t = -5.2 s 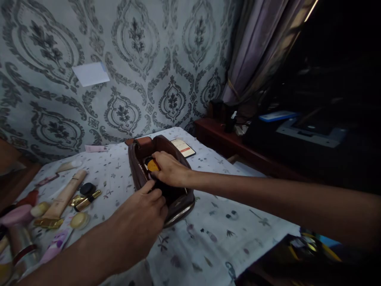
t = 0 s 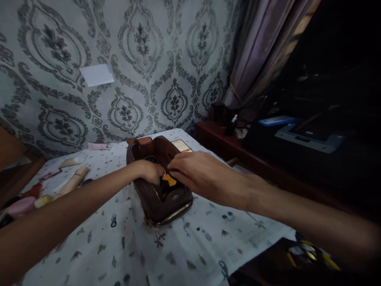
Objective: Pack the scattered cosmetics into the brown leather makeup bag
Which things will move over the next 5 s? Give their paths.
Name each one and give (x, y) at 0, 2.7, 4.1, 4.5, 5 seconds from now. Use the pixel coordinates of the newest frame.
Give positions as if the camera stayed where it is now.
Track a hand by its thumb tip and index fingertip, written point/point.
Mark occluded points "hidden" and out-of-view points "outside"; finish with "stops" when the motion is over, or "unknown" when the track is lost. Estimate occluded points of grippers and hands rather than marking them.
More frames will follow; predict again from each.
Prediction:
right hand: (175, 173)/(175, 179) (199, 202)/(197, 212) (181, 201)/(176, 200) (181, 206)/(172, 191) (107, 249)/(99, 242)

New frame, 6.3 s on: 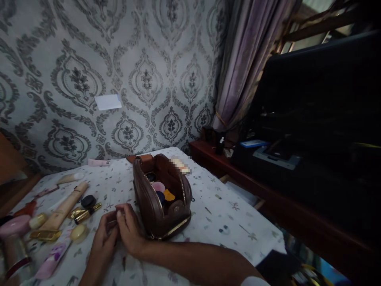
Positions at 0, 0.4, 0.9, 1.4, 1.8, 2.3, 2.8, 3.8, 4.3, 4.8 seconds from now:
left hand: (121, 222)/(118, 213) (119, 220)/(119, 212) (111, 218)/(112, 213) (69, 207)/(73, 199) (60, 212)/(59, 210) (58, 213)/(56, 212) (50, 215)/(54, 212) (66, 212)/(70, 207) (69, 213)/(70, 203) (65, 215)/(68, 205)
right hand: (120, 212)/(115, 209) (120, 211)/(116, 208) (117, 210)/(115, 207) (115, 210)/(114, 209) (109, 213)/(106, 214) (105, 214)/(103, 215) (105, 214)/(102, 216) (105, 214)/(101, 218) stops

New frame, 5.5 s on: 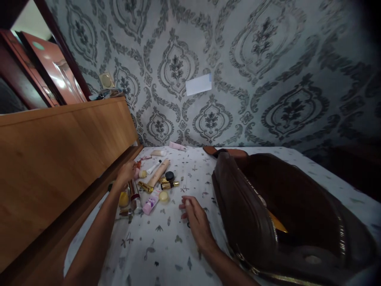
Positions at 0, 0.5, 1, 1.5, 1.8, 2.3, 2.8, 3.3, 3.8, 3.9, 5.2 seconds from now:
rounded pink jar: (135, 172) (135, 171) (133, 168) (164, 179) (178, 189) (181, 195) (181, 195) (181, 195) (179, 196) (180, 197) (184, 199)
right hand: (188, 199)/(181, 199) (187, 199)/(181, 199) (186, 199)/(181, 199) (185, 200)/(181, 199) (186, 200)/(186, 189) (186, 199)/(185, 188) (183, 201)/(186, 188) (181, 203)/(185, 188) (187, 198)/(184, 192) (186, 199)/(184, 192) (193, 207)/(189, 195)

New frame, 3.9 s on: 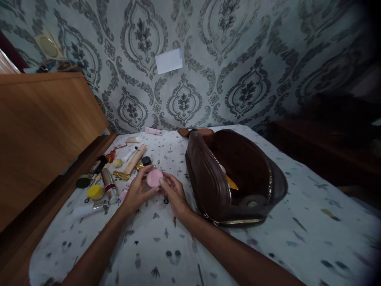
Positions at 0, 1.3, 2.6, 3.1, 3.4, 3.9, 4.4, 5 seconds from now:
rounded pink jar: (155, 178) (158, 179) (168, 177) (168, 179) (168, 180) (169, 182) (167, 181) (172, 176)
left hand: (159, 186)/(154, 167) (164, 186)/(156, 170) (175, 181)/(166, 168) unknown
right hand: (160, 179)/(159, 173) (167, 184)/(164, 175) unknown

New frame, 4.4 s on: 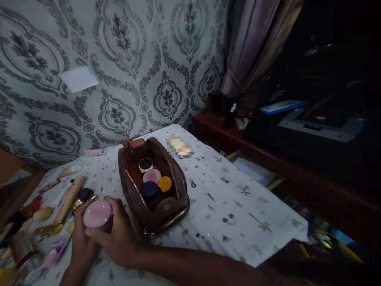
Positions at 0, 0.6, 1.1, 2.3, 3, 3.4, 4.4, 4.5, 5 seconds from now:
rounded pink jar: (98, 214) (99, 208) (93, 207) (90, 224) (104, 231) (126, 216) (135, 186) (136, 178) (137, 167)
left hand: (106, 219)/(91, 201) (104, 213)/(91, 200) (97, 216)/(84, 199) (92, 243)/(89, 205) (106, 244)/(98, 204) (127, 231)/(120, 207) (131, 221)/(135, 206) stops
right hand: (86, 236)/(102, 199) (100, 208)/(105, 193) (91, 215)/(102, 189) (86, 249)/(102, 202) (94, 271)/(116, 195) (121, 246)/(133, 185) (134, 199)/(139, 167) (135, 190)/(140, 161) (135, 176)/(136, 159)

